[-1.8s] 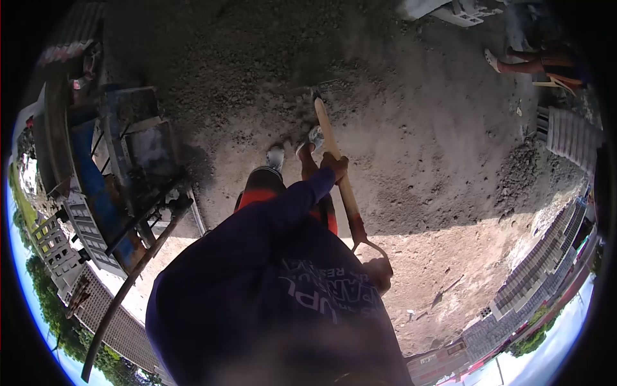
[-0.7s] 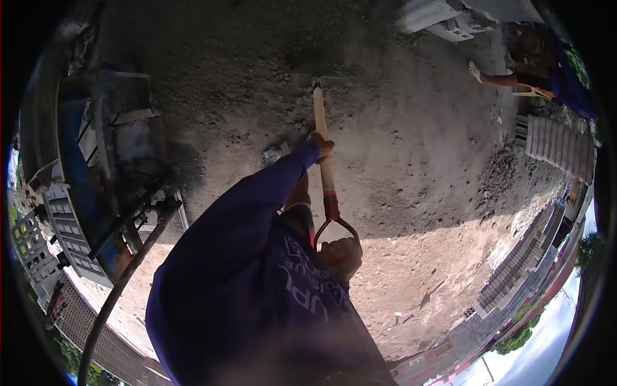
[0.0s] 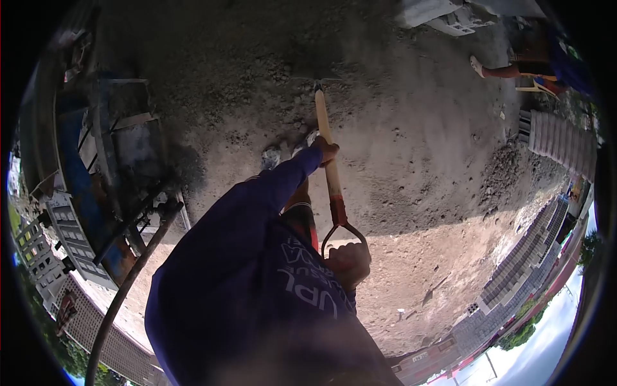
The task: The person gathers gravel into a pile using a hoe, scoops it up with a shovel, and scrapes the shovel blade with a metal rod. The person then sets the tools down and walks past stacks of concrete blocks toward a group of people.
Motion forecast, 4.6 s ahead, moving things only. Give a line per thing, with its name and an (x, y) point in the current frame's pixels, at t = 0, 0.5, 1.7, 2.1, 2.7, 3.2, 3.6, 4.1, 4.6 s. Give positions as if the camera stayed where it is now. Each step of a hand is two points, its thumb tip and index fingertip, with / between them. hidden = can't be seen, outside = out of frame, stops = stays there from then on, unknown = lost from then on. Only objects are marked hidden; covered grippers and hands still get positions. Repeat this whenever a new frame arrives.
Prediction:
shovel with wooden shaft and red grip: (328, 151) (324, 143) (312, 205) (300, 204) (342, 237) (321, 249) (324, 230) (352, 219) (416, 204)
small pile of gravel lumps: hidden hidden hidden (271, 154) (271, 154) (284, 192) (275, 188) (304, 160) (304, 160)
left hand: (337, 146)/(327, 148) (332, 136)/(320, 133) (326, 200)/(314, 198) (316, 191)/(307, 193) (350, 224)/(339, 223) (334, 241)/(323, 239) (339, 230)/(333, 229) (366, 209)/(362, 214) (412, 188)/(404, 189)
right hand: (357, 249)/(350, 254) (356, 236)/(349, 243) (354, 297)/(349, 303) (348, 293)/(343, 300) (373, 317)/(368, 321) (360, 336)/(350, 337) (368, 313)/(353, 314) (424, 287)/(425, 279) (459, 265)/(469, 248)

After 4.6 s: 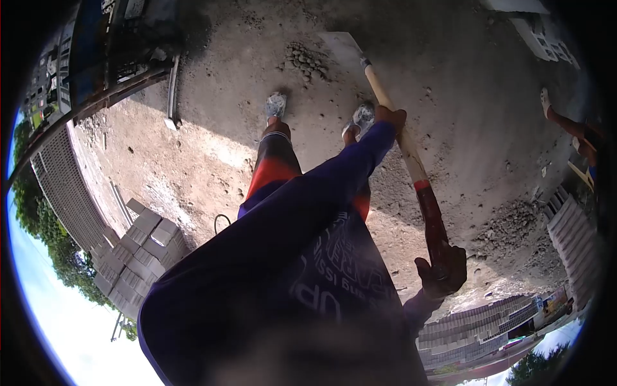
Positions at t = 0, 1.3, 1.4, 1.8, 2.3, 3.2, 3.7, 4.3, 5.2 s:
shovel with wooden shaft and red grip: (393, 120) (316, 104) (293, 92) (176, 128) (197, 228) (115, 172) (69, 177) (133, 245) (140, 126)
small pile of gravel lumps: (308, 61) (271, 50) (235, 39) (126, 119) (217, 258) (140, 225) hidden hidden hidden
left hand: (402, 113)/(393, 114) (324, 100)/(324, 103) (298, 89)/(300, 93) (182, 116)/(187, 114) (209, 219)/(215, 213) (129, 176)/(133, 173) (63, 180)/(66, 179) (125, 252)/(131, 249) (145, 128)/(149, 134)
right hand: (414, 262)/(447, 244) (384, 181)/(384, 183) (370, 166)/(372, 167) (331, 136)/(335, 133) (167, 167)/(172, 161) (95, 111)/(100, 111) (93, 104)/(98, 105) (97, 73)/(105, 70) unknown

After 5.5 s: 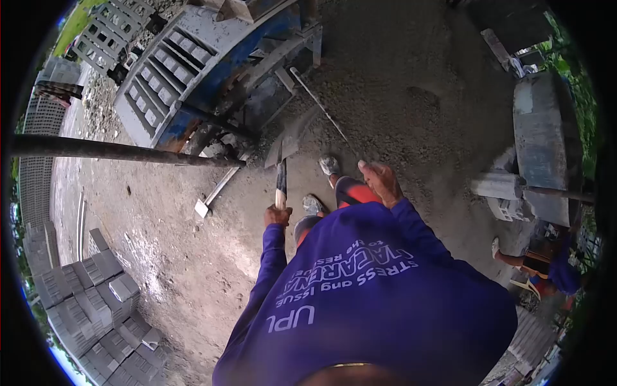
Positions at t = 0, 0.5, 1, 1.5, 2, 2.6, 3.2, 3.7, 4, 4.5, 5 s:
shovel with wooden shaft and red grip: (281, 193) (375, 109) (399, 116) (391, 127) (382, 127) (377, 135) (380, 142) (395, 134) (394, 133) (399, 132) (400, 139)
thin metal rod: (326, 114) (438, 76) (462, 83) (435, 100) (424, 86) (399, 112) (396, 131) (410, 121) (454, 104) (410, 112) (417, 112)
left hand: (290, 209)/(285, 211) (376, 120)/(365, 114) (400, 126)/(390, 119) (389, 140)/(381, 134) (381, 139)/(374, 132) (376, 147)/(368, 140) (378, 155)/(370, 144) (396, 147)/(387, 135) (396, 146)/(386, 137) (401, 146)/(392, 138) (404, 155)/(399, 152)
right hand: (364, 165)/(370, 179) (438, 118)/(430, 136) (466, 110)/(455, 122) (457, 110)/(449, 121) (441, 105)/(435, 119) (439, 142)/(435, 155) (436, 157)/(436, 169) (440, 155)/(432, 168) (469, 144)/(456, 160) (442, 149)/(433, 163) (451, 152)/(446, 166)

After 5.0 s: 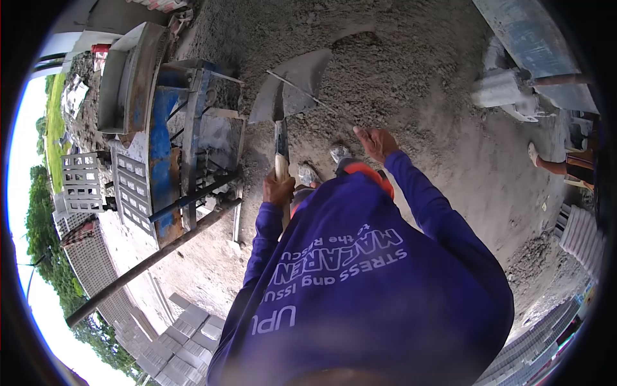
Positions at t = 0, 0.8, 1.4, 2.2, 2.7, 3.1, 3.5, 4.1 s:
shovel with wooden shaft and red grip: (281, 163) (282, 164) (285, 162) (270, 143) (279, 148) (285, 149) (290, 150) (283, 144)
thin metal rod: (311, 97) (304, 101) (379, 79) (292, 118) (303, 111) (316, 103) (320, 98) (325, 127)
left hand: (292, 179)/(290, 175) (283, 182)/(274, 172) (293, 172)/(293, 174) (281, 148)/(280, 151) (287, 156)/(279, 154) (294, 157)/(288, 157) (295, 158)/(297, 162) (293, 151)/(290, 152)
right hand: (359, 130)/(371, 144) (362, 119)/(377, 129) (392, 124)/(391, 127) (344, 152)/(336, 142) (342, 143)/(339, 135) (349, 137)/(346, 130) (351, 132)/(346, 121) (363, 155)/(358, 144)

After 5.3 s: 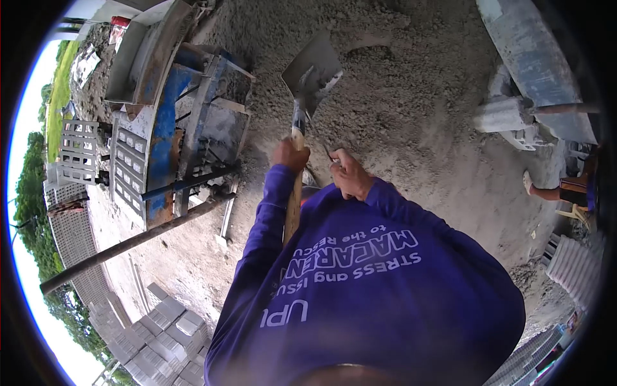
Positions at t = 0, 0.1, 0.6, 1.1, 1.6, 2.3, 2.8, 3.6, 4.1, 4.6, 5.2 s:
shovel with wooden shaft and red grip: (298, 139) (298, 138) (296, 139) (296, 135) (302, 141) (305, 125) (300, 128) (296, 133) (280, 116) (280, 116) (287, 143)
thin metal rod: (319, 136) (325, 119) (323, 103) (325, 111) (325, 122) (309, 84) (314, 85) (308, 90) (349, 16) (350, 51) (356, 95)
left hand: (305, 150)/(295, 146) (306, 150)/(295, 146) (305, 147)/(299, 150) (302, 146)/(291, 139) (311, 148)/(305, 149) (313, 131)/(310, 135) (306, 134)/(297, 133) (300, 140)/(290, 137) (286, 118)/(283, 121) (282, 128)/(269, 116) (287, 159)/(279, 153)
right hand: (335, 160)/(332, 155) (340, 142)/(338, 136) (345, 134)/(340, 128) (351, 138)/(345, 131) (347, 150)/(343, 143) (324, 117)/(321, 112) (329, 113)/(326, 108) (320, 110)/(317, 107) (354, 68)/(354, 52) (369, 101)/(371, 116) (376, 133)/(381, 147)

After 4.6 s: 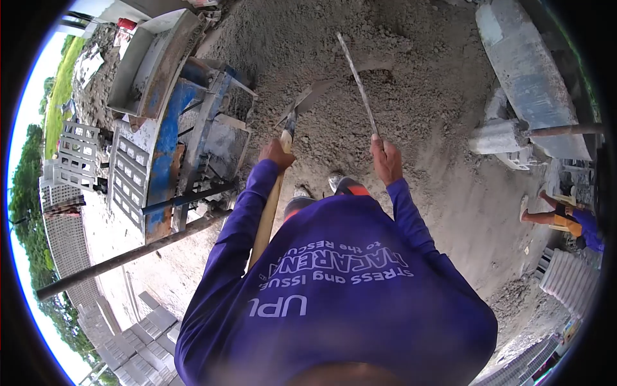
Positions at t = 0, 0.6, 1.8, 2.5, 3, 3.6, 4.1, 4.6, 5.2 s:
shovel with wooden shaft and red grip: (285, 142) (290, 168) (298, 65) (307, 76) (307, 76) (307, 76) (307, 76) (307, 76) hidden
thin metal rod: (360, 85) (361, 125) (388, 206) (208, 255) (144, 265) (127, 213) hidden hidden hidden
left hand: (287, 156)/(275, 142) (291, 185)/(283, 178) (289, 50)/(301, 61) (213, 328)/(219, 327) (262, 327)/(267, 321) (236, 329)/(241, 327) (260, 331)/(257, 325) (340, 282)/(336, 284) (431, 341)/(424, 339)
right hand: (375, 137)/(375, 149) (378, 164)/(382, 177) (387, 226)/(381, 238) (225, 252)/(234, 249) (138, 257)/(138, 253) (118, 213)/(116, 210) (198, 284)/(200, 281) (260, 329)/(259, 327) (367, 358)/(366, 356)

